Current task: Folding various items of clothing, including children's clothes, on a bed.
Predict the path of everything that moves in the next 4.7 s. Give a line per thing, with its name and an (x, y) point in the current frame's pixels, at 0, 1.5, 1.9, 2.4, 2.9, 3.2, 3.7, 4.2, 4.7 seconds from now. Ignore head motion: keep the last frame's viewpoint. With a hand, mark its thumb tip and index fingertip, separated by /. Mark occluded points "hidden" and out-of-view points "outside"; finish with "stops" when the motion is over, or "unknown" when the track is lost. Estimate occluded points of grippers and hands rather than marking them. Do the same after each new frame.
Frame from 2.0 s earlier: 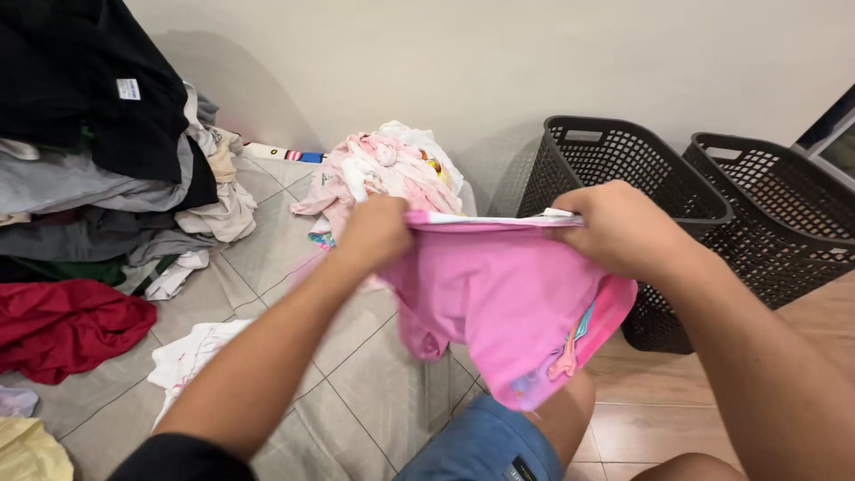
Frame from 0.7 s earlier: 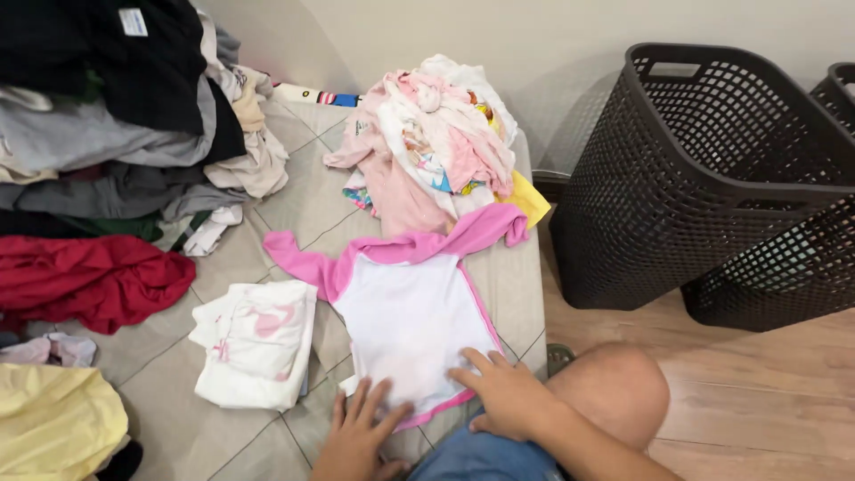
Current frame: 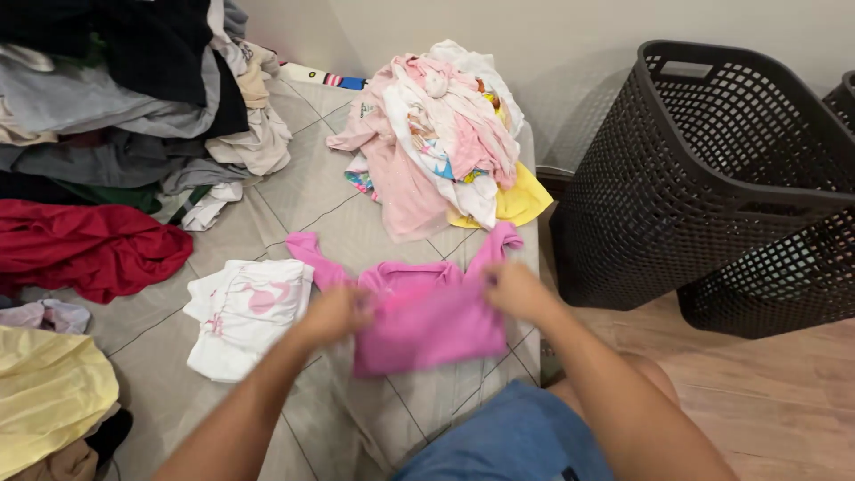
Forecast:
pink and white long-sleeved shirt: (425, 321) (433, 314) (414, 313) (358, 292) (260, 331) stops
pale pink tie-dye pants: (465, 120) (465, 120) (465, 120) (465, 120) (465, 120) (465, 120) (490, 133) (575, 203) (540, 250)
left hand: (371, 320)/(368, 318) (439, 285)/(425, 266) (392, 301)/(376, 293) (357, 294)/(337, 290) (282, 306)/(256, 278) (288, 259)/(268, 236) (453, 113)/(451, 110) (590, 108)/(595, 126) (532, 173)/(525, 185)
right hand: (492, 295)/(487, 291) (472, 311)/(485, 306) (404, 316)/(412, 304) (364, 314)/(368, 266) (423, 327)/(423, 306) (493, 306)/(492, 290) (491, 300)/(490, 288) (600, 162)/(596, 157) (613, 201)/(659, 209)

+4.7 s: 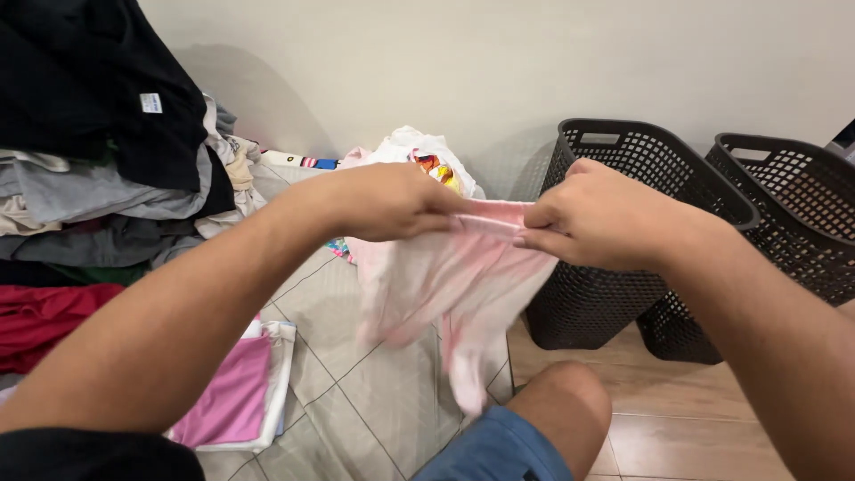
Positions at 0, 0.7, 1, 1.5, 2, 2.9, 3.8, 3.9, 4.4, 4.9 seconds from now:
pale pink tie-dye pants: (454, 281) (443, 323) (401, 268) (399, 371) (396, 315) (410, 317) (413, 367) (367, 351) (220, 387) (245, 373)
colorful cartoon princess dress: (430, 168) (430, 168) (430, 168) (430, 168) (430, 168) (430, 168) (430, 168) (430, 168) (430, 168) (460, 153)
left hand: (453, 223)/(455, 232) (374, 240)/(344, 234) (337, 186)/(321, 194) (333, 469)/(327, 469) (365, 305)/(358, 269) (386, 293)/(388, 297) (410, 368)/(402, 354) (354, 343)/(347, 338) (258, 367)/(234, 337) (405, 228)/(412, 219)
right hand: (522, 240)/(558, 244) (589, 260)/(560, 264) (494, 200)/(495, 196) (470, 450)/(462, 442) (451, 319)/(446, 291) (458, 292)/(444, 281) (437, 345)/(443, 323) (437, 322)/(444, 295) (452, 375)/(450, 353) (451, 373)/(447, 365)

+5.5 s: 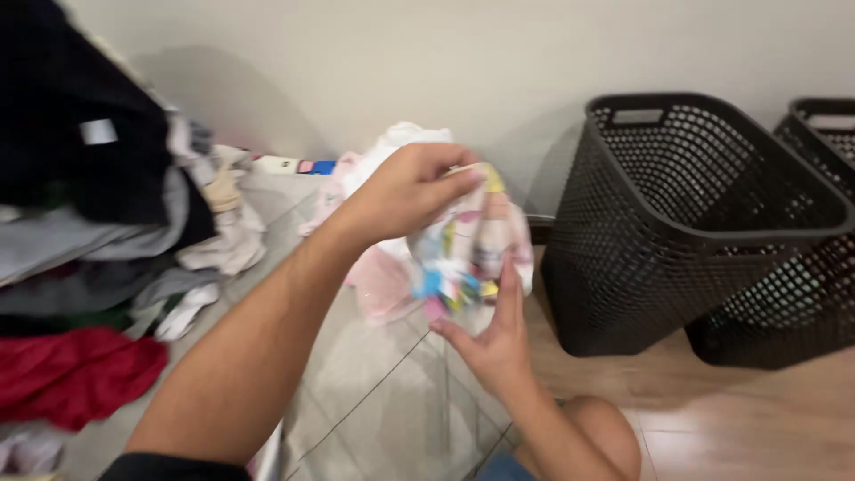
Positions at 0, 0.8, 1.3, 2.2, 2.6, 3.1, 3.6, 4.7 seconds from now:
colorful cartoon princess dress: (468, 247) (442, 362) (437, 278) (401, 306) (416, 268) (399, 292) (409, 298) (398, 454)
left hand: (472, 180)/(477, 192) (436, 316)/(446, 288) (277, 204)/(296, 197) (301, 230)/(305, 204) (295, 234)/(295, 223) (272, 233)/(247, 221) (300, 230)/(317, 197) outside
right hand: (435, 327)/(505, 255) (502, 306)/(510, 307) (618, 229)/(591, 213) (514, 236)/(532, 231) (588, 213)/(582, 194) (632, 229)/(608, 218) (547, 270)/(569, 281) (564, 466)/(552, 459)

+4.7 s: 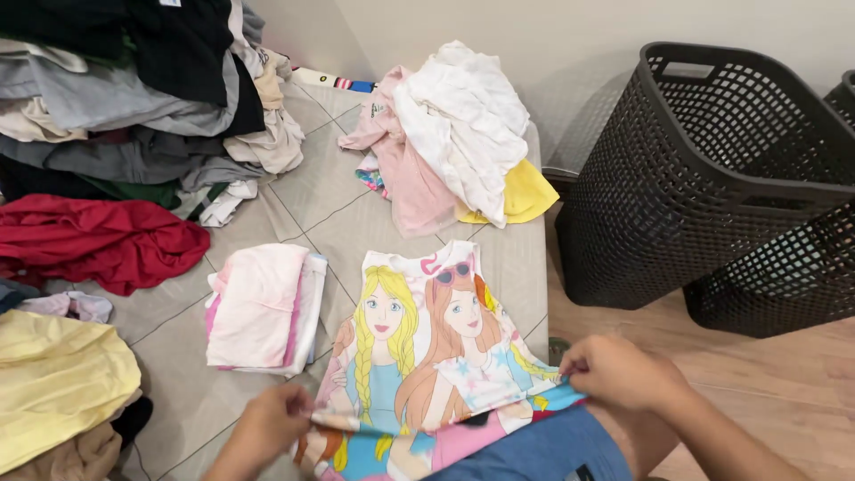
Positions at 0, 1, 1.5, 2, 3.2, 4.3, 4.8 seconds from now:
colorful cartoon princess dress: (427, 361) (425, 294) (459, 287) (454, 311) (396, 285) (227, 315) (289, 295)
left hand: (302, 427)/(309, 415) (362, 264)/(358, 253) (362, 297)/(376, 288) (417, 297)/(405, 274) (383, 312)/(386, 305) (259, 296)/(240, 273) (315, 311)/(284, 270)
right hand: (579, 385)/(567, 380) (504, 332)/(498, 324) (541, 291)/(529, 277) (500, 290)/(518, 294) (432, 303)/(433, 291) (472, 328)/(475, 313) (467, 331)/(469, 320)

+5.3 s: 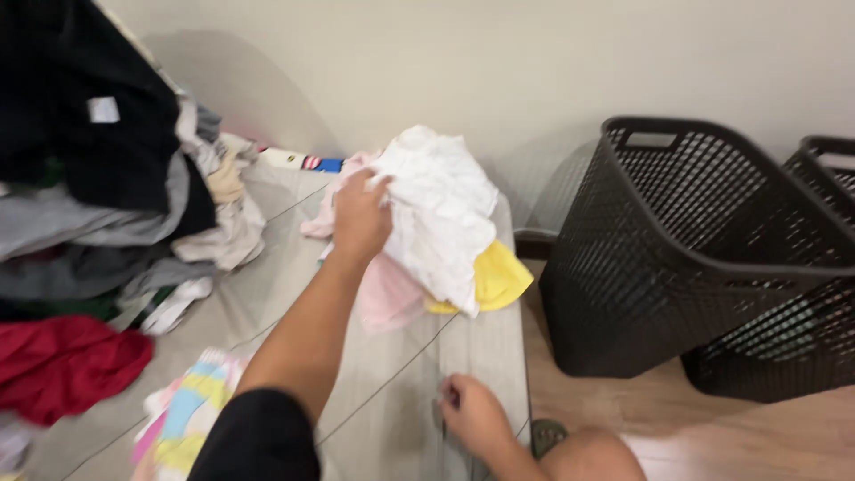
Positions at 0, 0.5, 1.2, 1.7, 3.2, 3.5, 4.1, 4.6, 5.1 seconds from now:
white garment: (434, 207) (463, 163) (531, 381) (504, 366) (420, 379) (451, 328) (430, 412) (406, 338) (398, 429)
left hand: (386, 209)/(391, 180) (433, 126)/(449, 115) (527, 335)/(527, 217) (439, 266)/(447, 223) (398, 315)/(410, 292) (384, 214)/(389, 202) (354, 313)/(366, 273) (334, 396)/(360, 363) outside/(372, 477)
right hand: (445, 407)/(446, 400) (512, 284)/(545, 262) (554, 231)/(536, 225) (608, 285)/(608, 266) (532, 385)/(528, 355) (606, 257)/(607, 230) (585, 295)/(538, 266) (518, 364)/(487, 350) outside

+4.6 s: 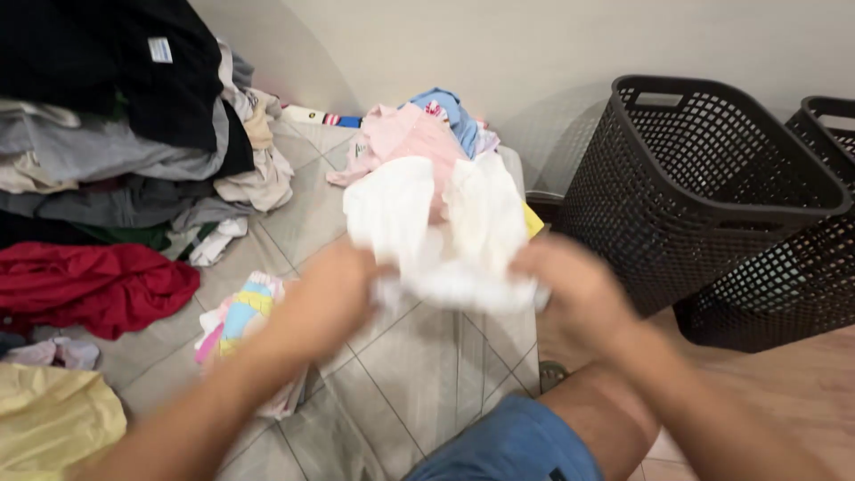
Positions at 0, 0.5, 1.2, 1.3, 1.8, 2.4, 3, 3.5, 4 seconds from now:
white garment: (444, 234) (423, 340) (417, 302) (412, 298) (384, 301) (309, 249) (295, 232) stops
light pink tulle dress: (403, 144) (403, 144) (403, 144) (403, 144) (403, 144) (403, 144) (419, 162) (448, 98) (544, 331)
left hand: (370, 302)/(392, 276) (369, 430)/(397, 387) (452, 341)/(434, 298) (464, 328)/(445, 289) (386, 313)/(371, 313) (288, 245)/(284, 231) (369, 147)/(370, 113) (434, 98)/(420, 107) (484, 210)/(491, 227)
right hand: (536, 275)/(509, 261) (496, 404)/(472, 394) (467, 314)/(468, 319) (457, 303)/(474, 297) (398, 346)/(394, 317) (441, 327)/(449, 310) (420, 357)/(438, 307) (490, 233)/(518, 208) (542, 215)/(565, 180)

